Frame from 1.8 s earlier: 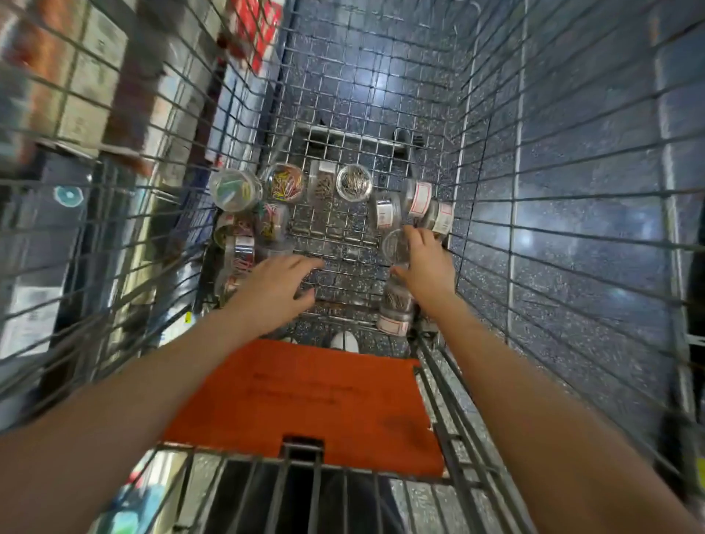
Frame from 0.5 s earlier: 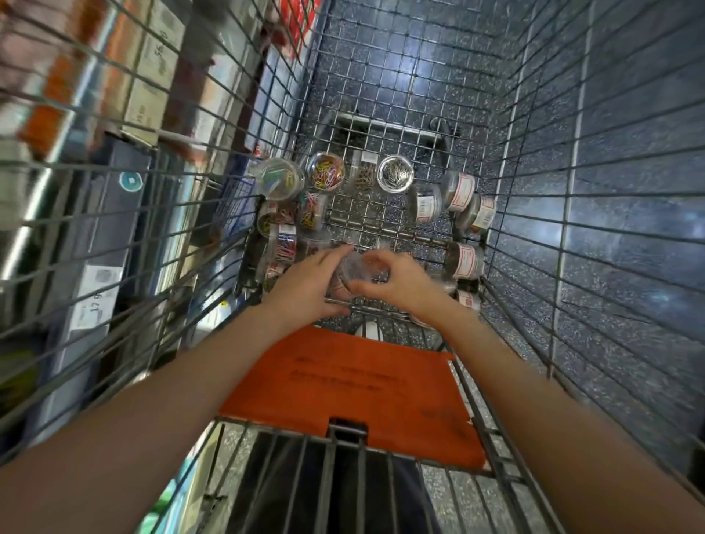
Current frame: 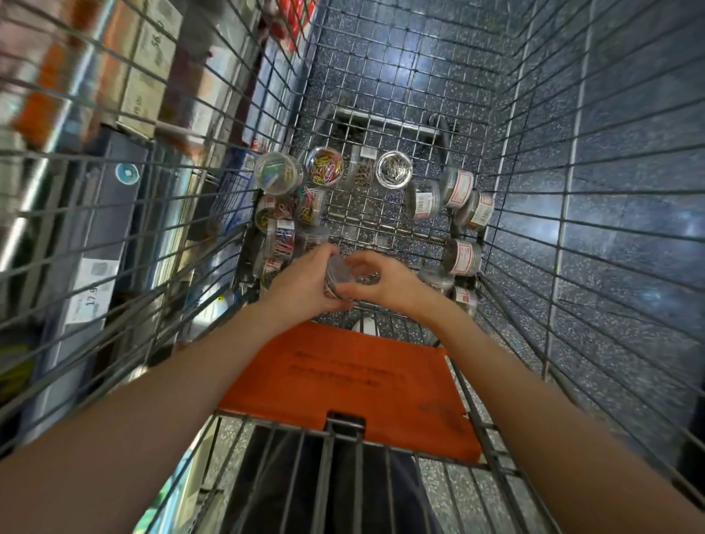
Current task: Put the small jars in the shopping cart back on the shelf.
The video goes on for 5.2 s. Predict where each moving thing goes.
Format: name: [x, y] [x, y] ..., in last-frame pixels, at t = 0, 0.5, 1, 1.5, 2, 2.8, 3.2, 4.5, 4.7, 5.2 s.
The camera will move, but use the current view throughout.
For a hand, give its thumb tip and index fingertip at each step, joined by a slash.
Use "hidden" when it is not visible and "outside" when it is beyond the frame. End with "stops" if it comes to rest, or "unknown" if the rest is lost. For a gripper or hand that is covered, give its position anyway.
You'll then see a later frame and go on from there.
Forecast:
small clear jar of metal clips with red-and-white label: [343, 275] [329, 289] [327, 291] [330, 298] hidden hidden hidden hidden hidden hidden
small clear jar of silver clips: [436, 282] [431, 280] [433, 283] [430, 284] [406, 270] [342, 275] [330, 273] [328, 274] [320, 267] [297, 271]
small clear jar with white barcode label: [422, 199] [422, 199] [422, 199] [422, 199] [422, 199] [422, 199] [422, 199] [415, 208] [408, 224] [387, 231]
left hand: [358, 306]/[342, 251] [353, 315]/[337, 271] [351, 307]/[329, 277] [347, 313]/[341, 274] [360, 308]/[349, 262] [355, 297]/[334, 237] [350, 289]/[331, 234] [349, 294]/[331, 238] [339, 288]/[322, 232] [329, 284]/[300, 216]
right hand: [333, 288]/[341, 259] [406, 278]/[420, 264] [415, 291]/[429, 276] [413, 291]/[432, 270] [389, 270]/[400, 254] [329, 272]/[338, 263] [332, 274]/[335, 259] [409, 225]/[419, 186] [403, 242]/[411, 206] [377, 253]/[386, 204]

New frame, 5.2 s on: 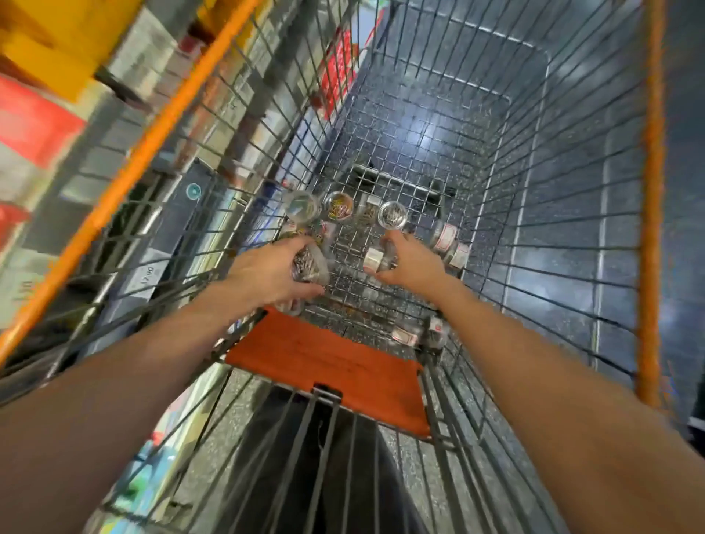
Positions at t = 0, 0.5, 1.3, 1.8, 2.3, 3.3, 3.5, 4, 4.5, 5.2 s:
small clear jar of silver clips: [310, 265] [254, 287] hidden hidden hidden hidden hidden hidden hidden hidden
small clear jar with white barcode label: [379, 258] [328, 245] hidden hidden hidden hidden hidden hidden hidden hidden
left hand: [329, 287]/[315, 236] [286, 324]/[267, 252] unknown
right hand: [369, 273]/[381, 238] [323, 283]/[323, 223] unknown

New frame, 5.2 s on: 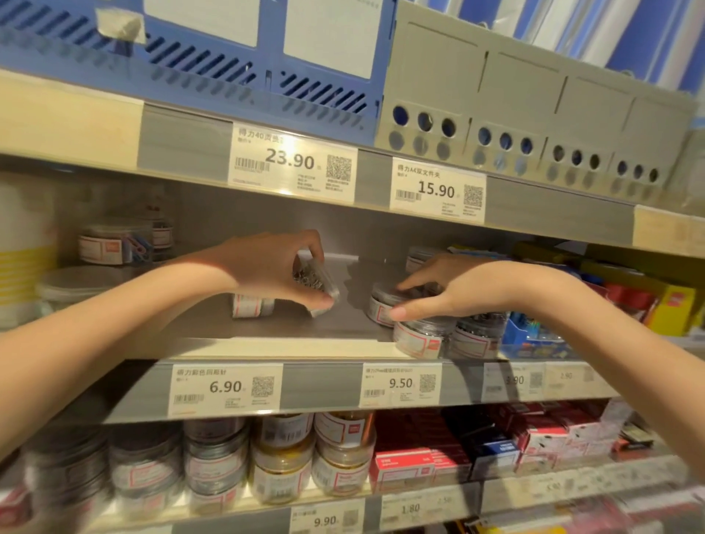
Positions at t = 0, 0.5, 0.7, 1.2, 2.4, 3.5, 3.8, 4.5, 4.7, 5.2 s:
small clear jar of metal clips with red-and-white label: [252, 302] [251, 299] [251, 299] [251, 299] [251, 299] [249, 293] [260, 284] [307, 304] [315, 306] [325, 304]
small clear jar of silver clips: [315, 285] [310, 298] [313, 297] [348, 287] [383, 285] stops
left hand: [338, 307]/[324, 270] [324, 318]/[342, 274] [324, 320]/[341, 281] [357, 306]/[368, 273] [397, 307]/[406, 273] [292, 291]/[293, 260] [293, 276]/[277, 268] [299, 295]/[321, 266] [309, 301]/[340, 273] [339, 312]/[367, 276]
right hand: [387, 315]/[388, 288] [402, 312]/[394, 291] [405, 310]/[393, 293] [430, 320]/[409, 295] [449, 322]/[430, 278] [436, 325]/[420, 287] [431, 314]/[416, 283] [432, 320]/[416, 283] [423, 323]/[441, 307] [433, 319]/[412, 287]

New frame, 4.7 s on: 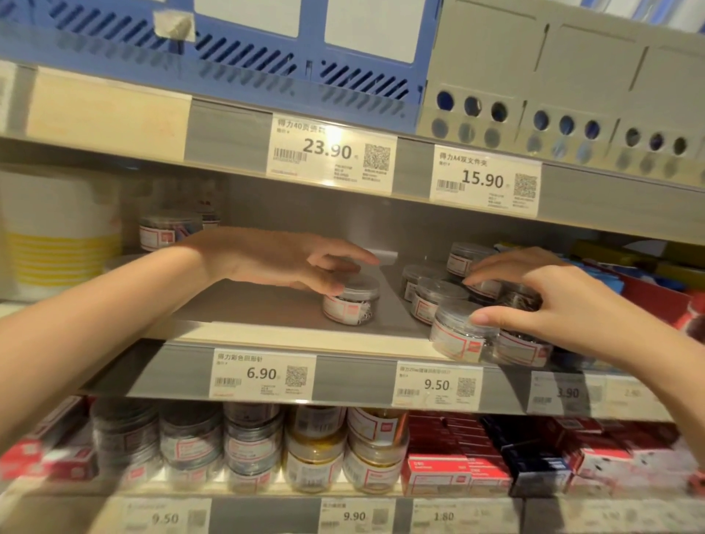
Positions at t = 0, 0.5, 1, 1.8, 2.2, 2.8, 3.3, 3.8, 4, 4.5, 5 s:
small clear jar of metal clips with red-and-white label: [350, 301] [361, 299] [379, 270] [429, 259] [429, 259] [431, 261] [431, 261] [431, 261] [431, 261] [431, 261] hidden
left hand: [344, 295]/[377, 267] [374, 307]/[405, 272] [394, 285]/[414, 244] [443, 264]/[443, 235] [442, 264]/[441, 240] [439, 264]/[438, 227] [438, 308]/[432, 256] [429, 378]/[433, 311] [457, 443]/[469, 365] outside outside
right hand: [463, 323]/[484, 307] [474, 319]/[452, 285] [476, 317]/[453, 286] [511, 313]/[484, 264] [504, 314]/[482, 265] [515, 307]/[493, 266] [493, 317]/[489, 269] [494, 395]/[503, 313] [519, 468]/[536, 376] outside outside

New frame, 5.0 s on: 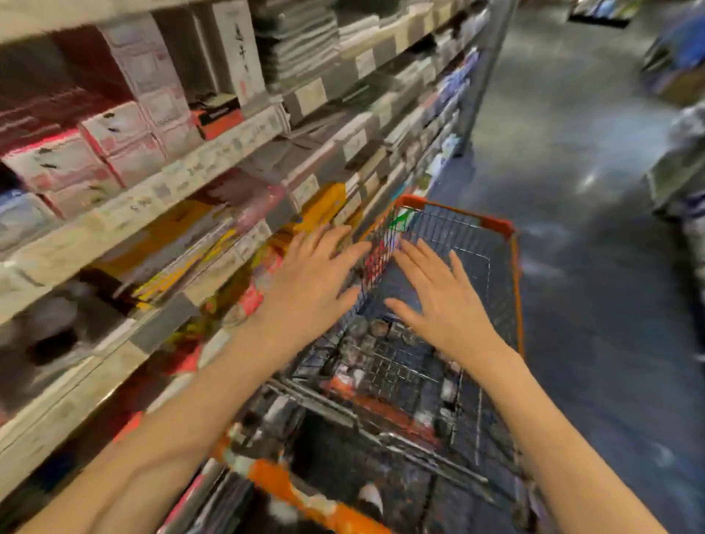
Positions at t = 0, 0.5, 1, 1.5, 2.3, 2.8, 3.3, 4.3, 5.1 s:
small clear jar with red-bordered label: hidden hidden [425, 410] [425, 410] [424, 413] [411, 402] [384, 373] [361, 364] [359, 364]
left hand: [355, 284]/[364, 242] [400, 290]/[405, 265] [398, 341]/[404, 320] [387, 378]/[398, 357] [377, 394]/[385, 375] [383, 388]/[383, 381] [390, 380]/[382, 377] [364, 383]/[352, 362] [358, 379]/[357, 359]
right hand: [385, 297]/[393, 249] [422, 303]/[432, 271] [410, 345]/[420, 324] [416, 394]/[422, 376] [422, 423]/[424, 408] [408, 410]/[414, 399] [381, 382]/[381, 369] [370, 378]/[375, 360] [359, 361]/[369, 361]

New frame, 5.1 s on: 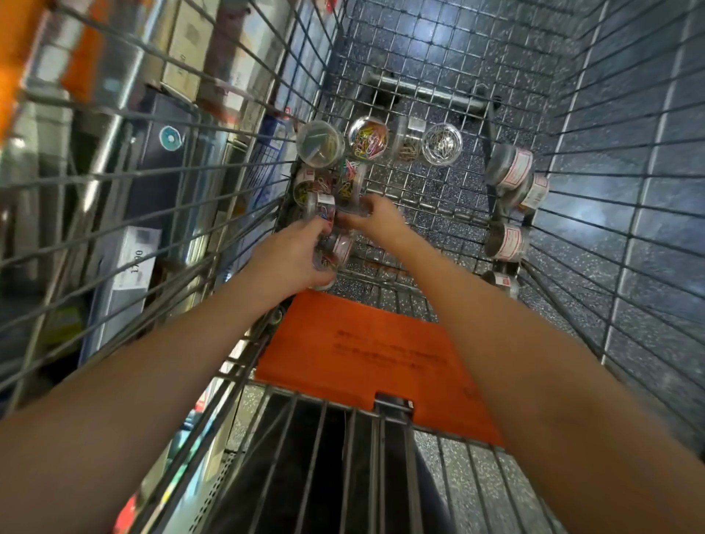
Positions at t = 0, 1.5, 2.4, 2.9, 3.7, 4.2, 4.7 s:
small clear jar of metal pins: [352, 209] [377, 254] [360, 254] [362, 251] [360, 250] [356, 220] [235, 225]
small round jar of shiny silver paper clips: [442, 144] [442, 144] [442, 144] [440, 145] [429, 195] [442, 168] [474, 85]
left hand: [339, 276]/[330, 228] [374, 291]/[360, 238] [373, 280]/[356, 235] [377, 274]/[360, 226] [380, 280]/[356, 230] [387, 266]/[349, 184] [349, 346]/[240, 81]
right hand: [336, 219]/[354, 206] [372, 283]/[368, 231] [412, 201]/[423, 155] [431, 176]/[442, 119] [428, 227]/[426, 179] [446, 221]/[425, 139] [471, 208]/outside

